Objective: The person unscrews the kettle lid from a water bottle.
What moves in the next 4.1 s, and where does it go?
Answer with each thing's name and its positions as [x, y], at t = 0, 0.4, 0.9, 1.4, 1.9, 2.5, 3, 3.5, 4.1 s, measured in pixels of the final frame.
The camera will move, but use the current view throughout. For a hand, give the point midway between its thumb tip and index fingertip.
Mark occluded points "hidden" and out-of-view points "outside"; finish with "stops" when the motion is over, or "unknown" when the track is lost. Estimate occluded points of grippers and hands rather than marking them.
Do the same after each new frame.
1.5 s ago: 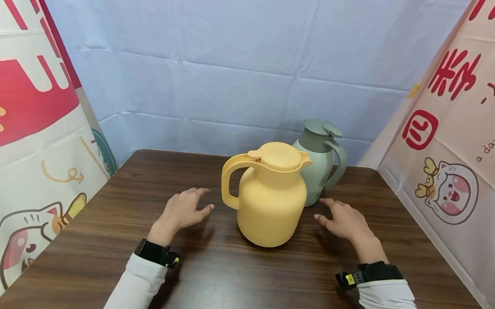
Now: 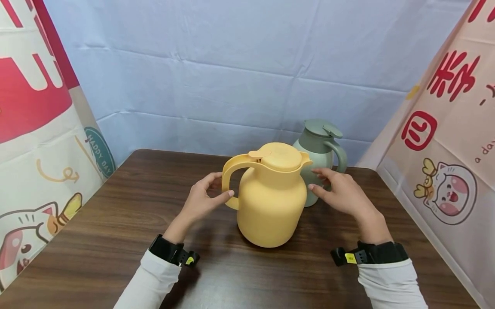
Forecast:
right hand: [316, 178] [319, 165] [320, 157] [307, 149] [295, 149] [283, 149] [271, 150] stops

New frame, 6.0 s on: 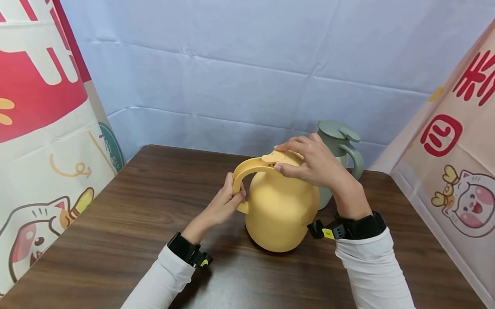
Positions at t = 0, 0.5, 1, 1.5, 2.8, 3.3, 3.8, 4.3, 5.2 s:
right hand: [283, 159] [284, 162] [283, 165] [286, 167] [290, 169] [299, 174] [290, 169] [287, 149] [296, 162]

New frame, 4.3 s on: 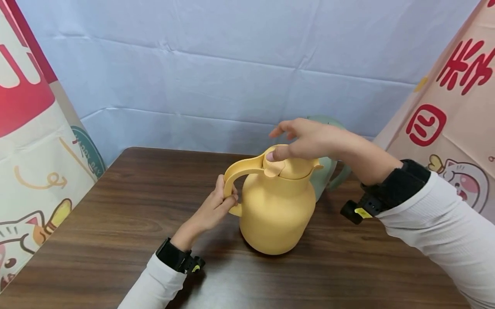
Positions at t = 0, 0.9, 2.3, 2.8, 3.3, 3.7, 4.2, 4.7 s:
right hand: [275, 148] [285, 162] [281, 162] [301, 166] [318, 168] [317, 163] [308, 148] [304, 145]

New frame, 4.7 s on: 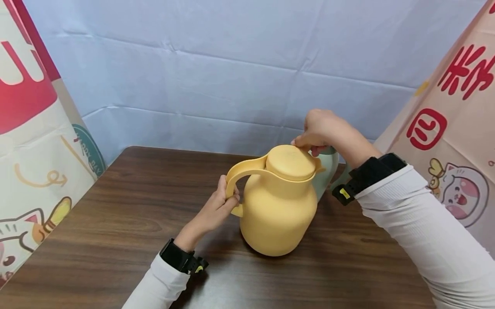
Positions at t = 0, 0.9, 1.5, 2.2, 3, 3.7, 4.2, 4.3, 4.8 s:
right hand: [307, 147] [268, 150] [265, 169] [299, 185] [327, 165] [319, 154] [307, 146] [307, 146] [314, 149]

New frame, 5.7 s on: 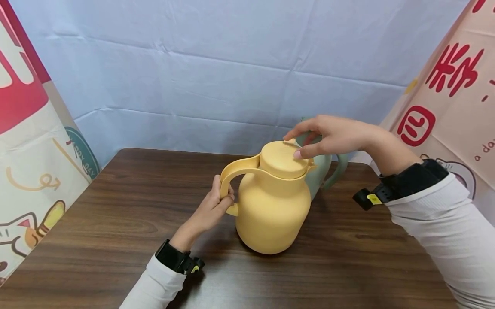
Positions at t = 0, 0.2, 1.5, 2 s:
right hand: [294, 150] [285, 153] [273, 152] [279, 150]

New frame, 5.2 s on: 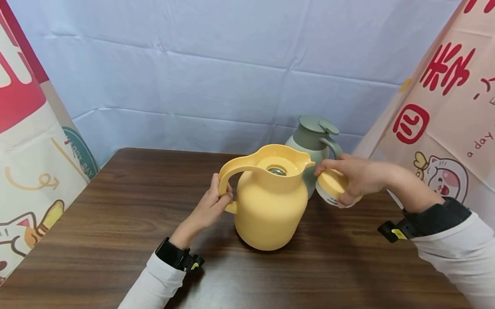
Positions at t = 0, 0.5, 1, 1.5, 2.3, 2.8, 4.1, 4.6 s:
yellow kettle lid with white underside: [338, 187] [338, 202] [337, 214] [337, 214] [327, 216] [328, 217] [324, 225] [321, 231]
right hand: [333, 192] [329, 201] [326, 211] [324, 211] [333, 206] [336, 211] [331, 224] [330, 230]

